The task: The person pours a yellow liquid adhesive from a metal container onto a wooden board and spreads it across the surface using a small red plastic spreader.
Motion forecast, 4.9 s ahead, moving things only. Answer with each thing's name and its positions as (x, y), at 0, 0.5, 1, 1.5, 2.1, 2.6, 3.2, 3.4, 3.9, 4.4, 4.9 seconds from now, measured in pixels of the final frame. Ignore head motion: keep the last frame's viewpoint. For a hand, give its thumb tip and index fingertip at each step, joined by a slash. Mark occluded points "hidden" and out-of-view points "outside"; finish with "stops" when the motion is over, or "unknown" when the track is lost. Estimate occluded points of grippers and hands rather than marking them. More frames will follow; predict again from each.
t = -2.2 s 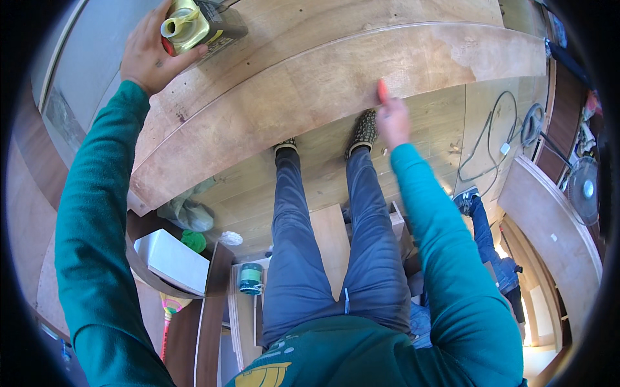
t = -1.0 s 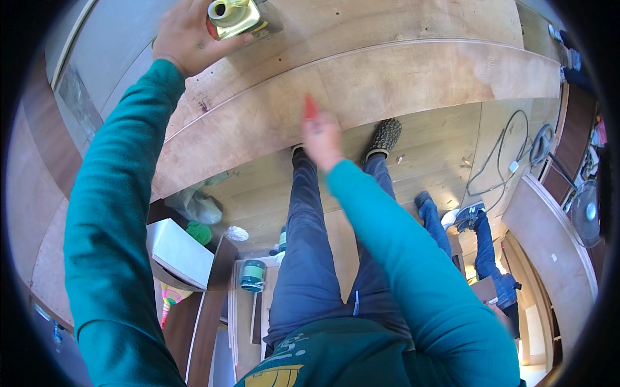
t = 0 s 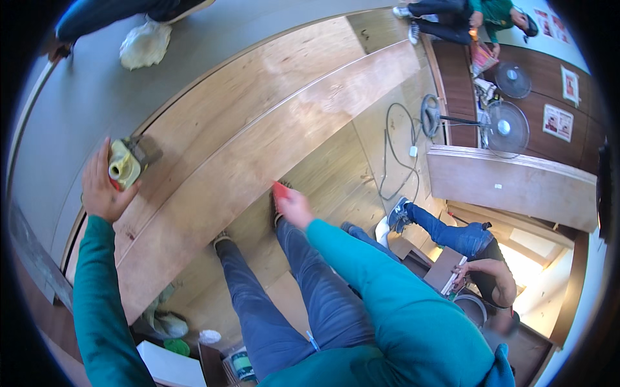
metal adhesive can: (129, 162) (133, 158) (129, 163) (122, 232) (126, 334) (131, 305) (176, 316) (216, 329) (290, 273) (522, 148) (569, 141)
red plastic spreader: (280, 193) (356, 244) (354, 287) (364, 273) (380, 239) (382, 242) (384, 239) (400, 215) (437, 174) (439, 73) (438, 77)
left hand: (129, 182)/(104, 138) (135, 177)/(102, 134) (125, 196)/(100, 154) (129, 262)/(95, 237) (140, 337)/(117, 334) (147, 315)/(119, 306) (195, 329)/(162, 329) (232, 341)/(191, 348) (307, 291)/(257, 295) (507, 184)/(531, 134) (560, 154)/(575, 122)
right hand: (279, 197)/(276, 193) (361, 245)/(358, 244) (359, 293)/(355, 289) (368, 280)/(365, 277) (386, 241)/(383, 238) (385, 251)/(380, 248) (388, 240)/(384, 240) (400, 217)/(397, 219) (442, 176)/(436, 180) (449, 82)/(436, 81) (474, 62)/(463, 59)

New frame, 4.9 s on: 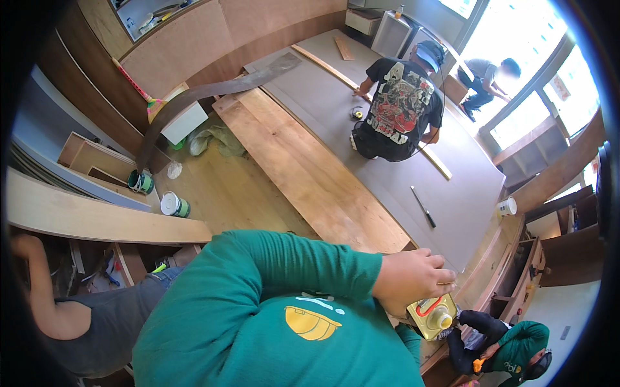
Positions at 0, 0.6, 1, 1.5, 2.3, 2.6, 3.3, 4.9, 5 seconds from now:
metal adhesive can: (432, 313) (427, 309) (425, 256) (376, 214) (389, 245) (392, 254) (385, 259) (373, 227) (373, 227)
red plastic spreader: (391, 265) (390, 273) (389, 278) (308, 318) (296, 323) (297, 319) (289, 322) (360, 251) (362, 252)
left hand: (404, 306)/(452, 286) (393, 310)/(446, 260) (363, 256)/(397, 209) (335, 209)/(362, 187) (369, 237)/(397, 232) (373, 244)/(401, 240) (374, 250)/(402, 245) (343, 214)/(369, 209) (343, 213)/(369, 209)
right hand: (424, 284)/(420, 280) (410, 279)/(405, 275) (386, 283)/(380, 280) (307, 319)/(299, 319) (293, 323)/(284, 319) (295, 320)/(286, 316) (287, 324)/(279, 319) (368, 255)/(368, 251) (370, 256)/(370, 252)

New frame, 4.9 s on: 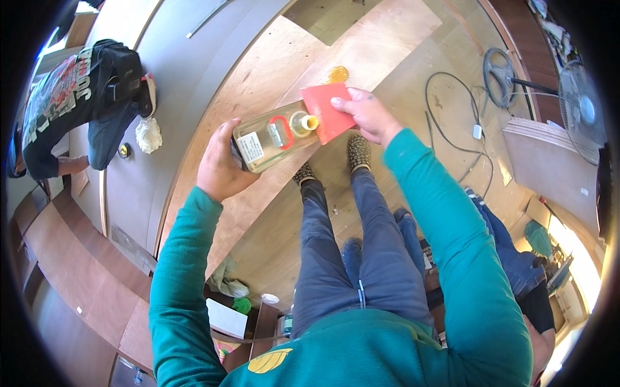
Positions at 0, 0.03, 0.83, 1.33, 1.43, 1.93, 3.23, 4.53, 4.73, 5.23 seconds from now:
metal adhesive can: (274, 137) (274, 136) (225, 92) (207, 125) (210, 120) stops
red plastic spreader: (328, 110) (330, 108) (373, 106) (352, 109) (359, 110) (369, 106) (356, 108) (363, 83) (341, 44) (342, 34)
left hand: (259, 163)/(237, 117) (258, 163)/(236, 117) (231, 118)/(195, 100) (209, 152)/(178, 137) (206, 150)/(174, 133) (201, 110)/(184, 99) (189, 115)/(184, 112) (179, 123)/(178, 115) (179, 122)/(179, 114) (183, 122)/(182, 112)
right hand: (335, 96)/(327, 93) (338, 94)/(329, 89) (386, 103)/(376, 100) (367, 111)/(362, 107) (373, 108)/(368, 104) (369, 109)/(368, 97) (357, 102)/(357, 105) (365, 85)/(365, 84) (349, 46)/(341, 43) (351, 33)/(338, 32)

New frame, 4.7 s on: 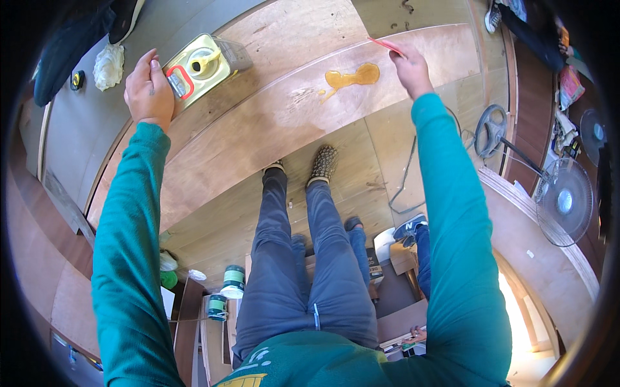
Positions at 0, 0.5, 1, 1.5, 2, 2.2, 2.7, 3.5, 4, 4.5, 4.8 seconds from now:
red plastic spreader: (387, 45) (386, 33) (381, 31) (381, 33) (378, 30) (374, 31) (376, 37) (350, 102) (344, 109) (358, 104) (343, 120)
left hand: (153, 62)/(156, 50) (159, 63)/(162, 48) (157, 63)/(162, 49) (157, 63)/(162, 50) (158, 63)/(162, 50) (160, 64)/(163, 51) (158, 61)/(159, 48) (304, 120)/(298, 110) (288, 120)/(284, 117) (250, 119)/(256, 115) (230, 113)/(230, 109)
right hand: (395, 52)/(387, 44) (396, 37)/(382, 29) (394, 35)/(382, 28) (393, 37)/(384, 31) (391, 35)/(382, 29) (386, 38)/(377, 32) (391, 45)/(380, 45) (363, 115)/(349, 113) (362, 120)/(350, 118) (374, 114)/(364, 115) (357, 128)/(349, 132)

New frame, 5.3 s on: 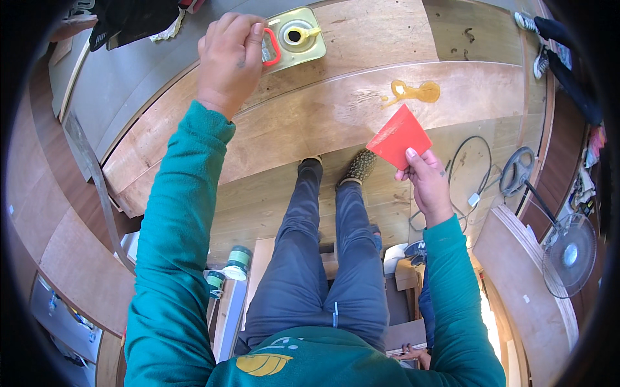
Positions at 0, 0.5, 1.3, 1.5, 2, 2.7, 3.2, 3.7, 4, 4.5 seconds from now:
red plastic spreader: (399, 138) (403, 141) (407, 144) (408, 120) (371, 117) (407, 113) (379, 128) (407, 130) (400, 148) (398, 125)
left hand: (259, 27)/(262, 22) (263, 37)/(272, 10) outside/(229, 10) outside/(234, 6) outside/(228, 10) outside/(232, 8) outside/(246, 5) outside/(242, 1) (242, 8)/outside outside

